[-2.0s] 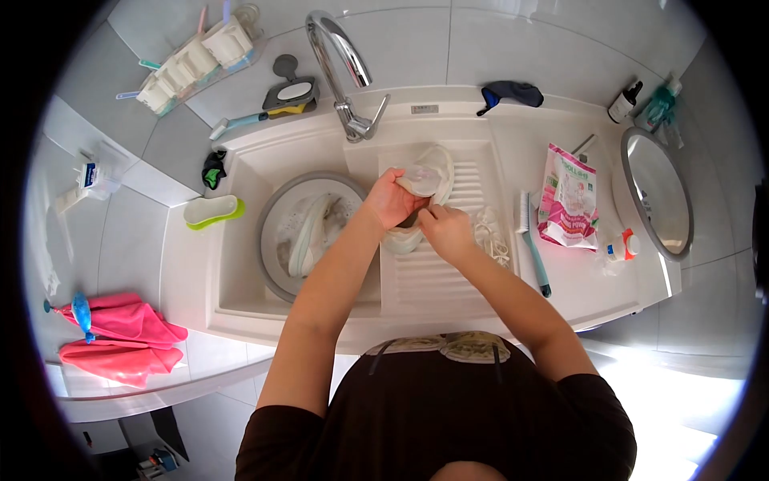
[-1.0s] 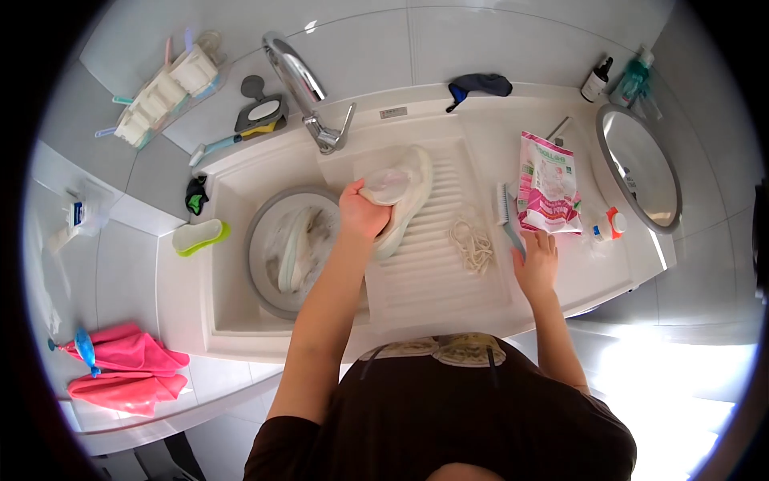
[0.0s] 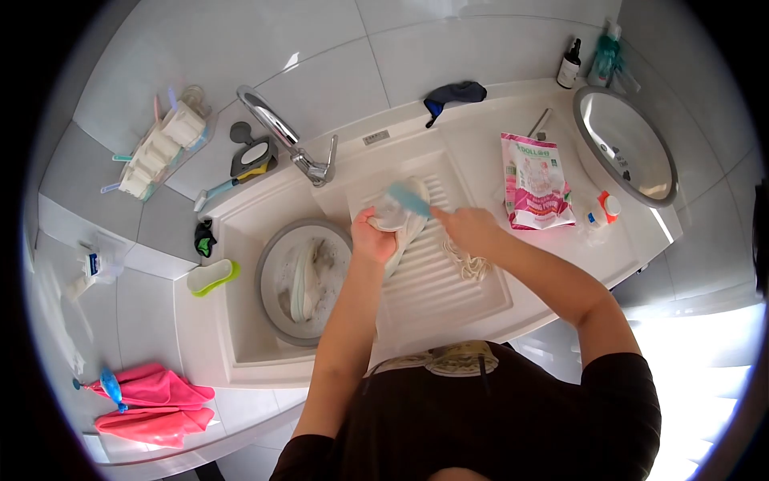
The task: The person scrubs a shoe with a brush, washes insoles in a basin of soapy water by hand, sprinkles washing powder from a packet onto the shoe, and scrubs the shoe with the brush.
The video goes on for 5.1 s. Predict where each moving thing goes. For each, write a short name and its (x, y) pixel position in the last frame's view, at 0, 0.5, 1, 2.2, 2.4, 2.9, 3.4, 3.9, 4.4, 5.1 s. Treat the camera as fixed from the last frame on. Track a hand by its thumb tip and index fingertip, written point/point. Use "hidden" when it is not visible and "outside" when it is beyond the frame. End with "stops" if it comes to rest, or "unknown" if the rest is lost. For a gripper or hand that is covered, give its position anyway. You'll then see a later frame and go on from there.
light blue scrub brush: (421, 206) (410, 214) (427, 208) (446, 210) (463, 262) (452, 268) (457, 265) (468, 242) stops
left hand: (376, 207)/(395, 196) (373, 209)/(392, 197) (371, 213)/(391, 200) (401, 227)/(404, 223) (408, 229)/(408, 216) (387, 227)/(391, 214) (390, 249)/(392, 235) (422, 276)/(434, 262) (424, 275)/(431, 262) (390, 267)/(394, 245)
right hand: (450, 226)/(438, 209) (439, 234)/(427, 220) (455, 228)/(441, 212) (470, 232)/(459, 212) (496, 279)/(483, 265) (490, 282)/(479, 273) (488, 284)/(476, 273) (496, 270)/(487, 248) stops

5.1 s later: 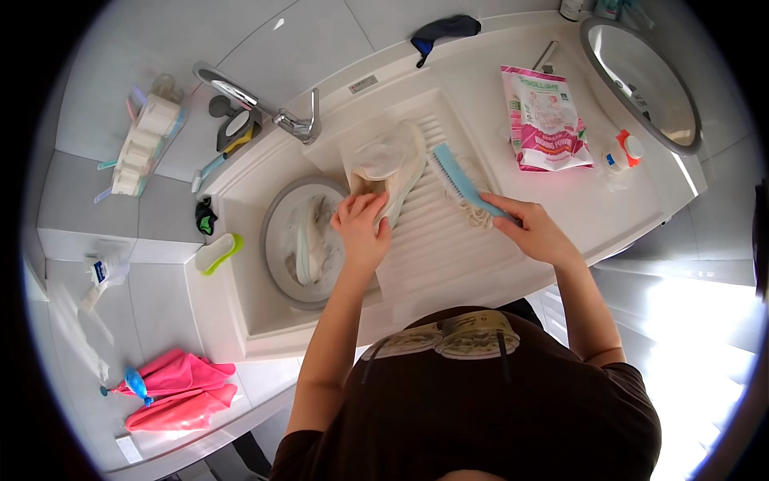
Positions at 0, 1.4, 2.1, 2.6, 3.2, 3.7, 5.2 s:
white sneaker: (388, 172) (387, 178) (387, 178) (387, 178) (385, 180) (374, 179) (390, 176)
light blue scrub brush: (466, 186) (470, 185) (471, 184) (465, 186) (465, 206) (460, 219) (410, 150)
left hand: (385, 222)/(386, 197) (429, 238)/(430, 212) (423, 227)/(432, 211) (332, 205)/(351, 188) (355, 233)/(355, 206) (373, 221)/(360, 197) (348, 152)/(376, 141)
right hand: (501, 223)/(488, 198) (502, 220)/(490, 194) (502, 217)/(490, 190) (498, 221)/(487, 196) (501, 237)/(488, 215) (494, 238)/(489, 231) (432, 176)/(419, 159)

